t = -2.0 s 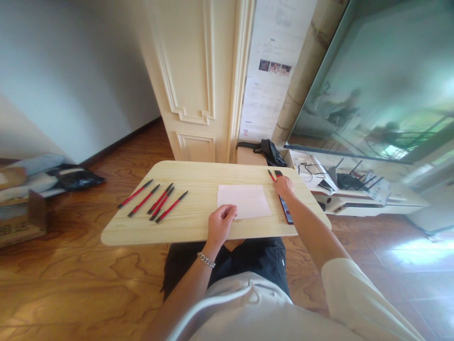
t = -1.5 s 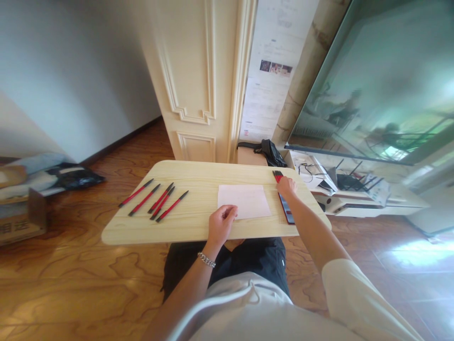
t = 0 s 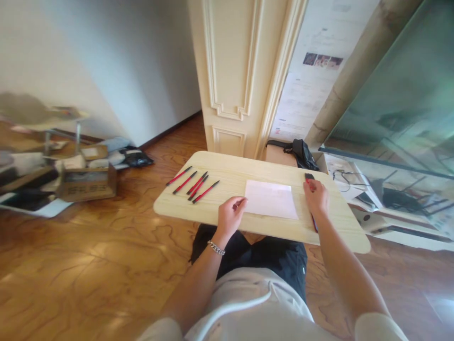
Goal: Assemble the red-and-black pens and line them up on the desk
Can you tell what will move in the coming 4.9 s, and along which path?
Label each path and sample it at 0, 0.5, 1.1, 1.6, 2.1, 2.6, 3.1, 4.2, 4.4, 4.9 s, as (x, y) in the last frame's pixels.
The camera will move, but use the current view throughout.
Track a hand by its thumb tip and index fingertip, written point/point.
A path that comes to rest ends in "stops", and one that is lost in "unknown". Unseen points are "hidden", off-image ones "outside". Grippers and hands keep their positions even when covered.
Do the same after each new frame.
red-and-black pen (red barrel): (206, 191) (204, 193) (249, 193) (262, 203) (266, 206) stops
left hand: (245, 202)/(245, 200) (204, 196)/(203, 197) (248, 198)/(245, 202) (263, 205)/(258, 210) (250, 208)/(251, 210) (251, 207)/(252, 210) (271, 201)/(269, 199) (269, 202)/(271, 207) stops
right hand: (304, 184)/(307, 183) (288, 206)/(288, 207) (291, 206)/(287, 208) (282, 209)/(279, 209) (278, 206)/(277, 208) (266, 196)/(269, 198) (271, 195)/(267, 201) (272, 189)/(265, 192) (271, 190)/(268, 193) (274, 190)/(269, 191)

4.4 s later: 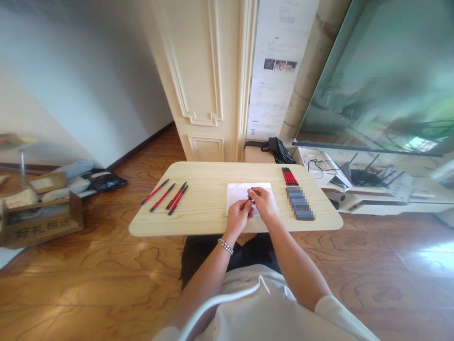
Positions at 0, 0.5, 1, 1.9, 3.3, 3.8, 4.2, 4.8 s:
right hand: (250, 189)/(249, 193) (253, 188)/(249, 190) (252, 189)/(250, 191) (252, 189)/(250, 190) (249, 199)/(251, 196) (252, 187)/(250, 194) (254, 182)/(252, 186) (253, 195)/(254, 200)

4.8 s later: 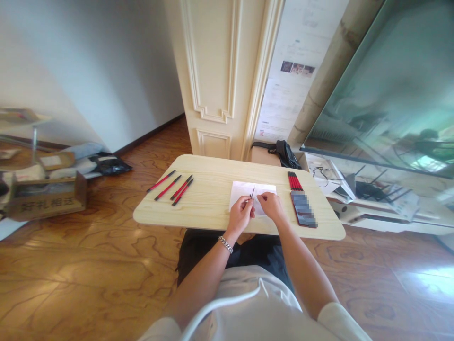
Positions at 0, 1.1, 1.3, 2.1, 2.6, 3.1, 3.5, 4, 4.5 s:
red-and-black pen (red barrel): (248, 203) (250, 215) (251, 212) (251, 216) (250, 217) (254, 211) (270, 197) (269, 201) (269, 202)
thin pen ink refill: (253, 192) hidden hidden hidden (257, 199) stops
left hand: (254, 200)/(254, 201) (253, 198)/(254, 199) (254, 197)/(252, 194) (256, 199)/(254, 195) (251, 199)/(252, 199) (253, 197)/(251, 194) (249, 198)/(248, 195) (244, 198)/(243, 197) (243, 199)/(241, 198)
right hand: (258, 195)/(258, 200) (258, 195)/(258, 197) (256, 195)/(254, 204) (261, 198)/(258, 195) (261, 199)/(260, 199) (255, 209)/(254, 208) (270, 201)/(270, 199) (271, 202)/(270, 203) (285, 197)/(279, 201)

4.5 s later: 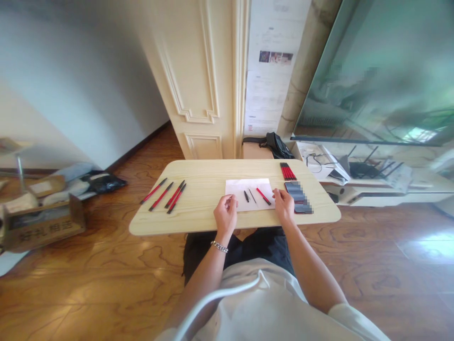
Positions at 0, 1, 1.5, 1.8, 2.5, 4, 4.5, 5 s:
red-and-black pen (red barrel): (263, 196) (263, 194) (248, 194) (240, 194) (235, 198) (245, 203) (240, 202) (238, 200)
left hand: (236, 198)/(235, 197) (237, 199)/(237, 197) (244, 197)/(244, 191) (237, 193)/(240, 192) (240, 195)/(243, 194) (249, 202)/(253, 202) (247, 200)/(250, 200) (244, 198)/(247, 197)
right hand: (277, 189)/(273, 194) (261, 194)/(263, 195) (251, 196)/(248, 197) (250, 195)/(246, 196) (258, 195)/(257, 196) (251, 197)/(248, 199) (248, 195)/(244, 193) (251, 194)/(253, 195)

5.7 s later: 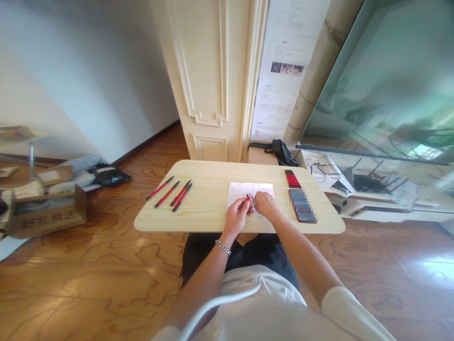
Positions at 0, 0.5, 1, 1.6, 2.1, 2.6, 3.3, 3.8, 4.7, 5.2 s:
thin pen ink refill: (253, 198) (253, 198) (252, 198) (253, 198) (254, 198) (252, 196) (255, 183) (255, 182) (249, 190) (247, 190)
right hand: (255, 199)/(257, 200) (255, 198)/(257, 201) (254, 198)/(256, 200) (258, 194)/(258, 196) (259, 196)/(258, 198) (257, 197)/(256, 198) (255, 182)/(255, 184) (255, 182)/(255, 183) (256, 194)/(254, 192) (255, 197)/(257, 195)

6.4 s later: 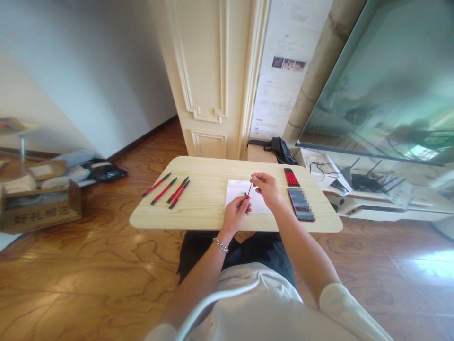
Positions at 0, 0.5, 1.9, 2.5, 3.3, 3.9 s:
black pen tip section: (245, 194) (245, 194) (245, 194) (250, 185) (256, 174) (255, 176)
right hand: (253, 178)/(252, 178) (253, 180)/(254, 180) (250, 187)/(251, 185) (245, 199)/(249, 200) (257, 174)/(258, 168) (256, 177)/(256, 170)

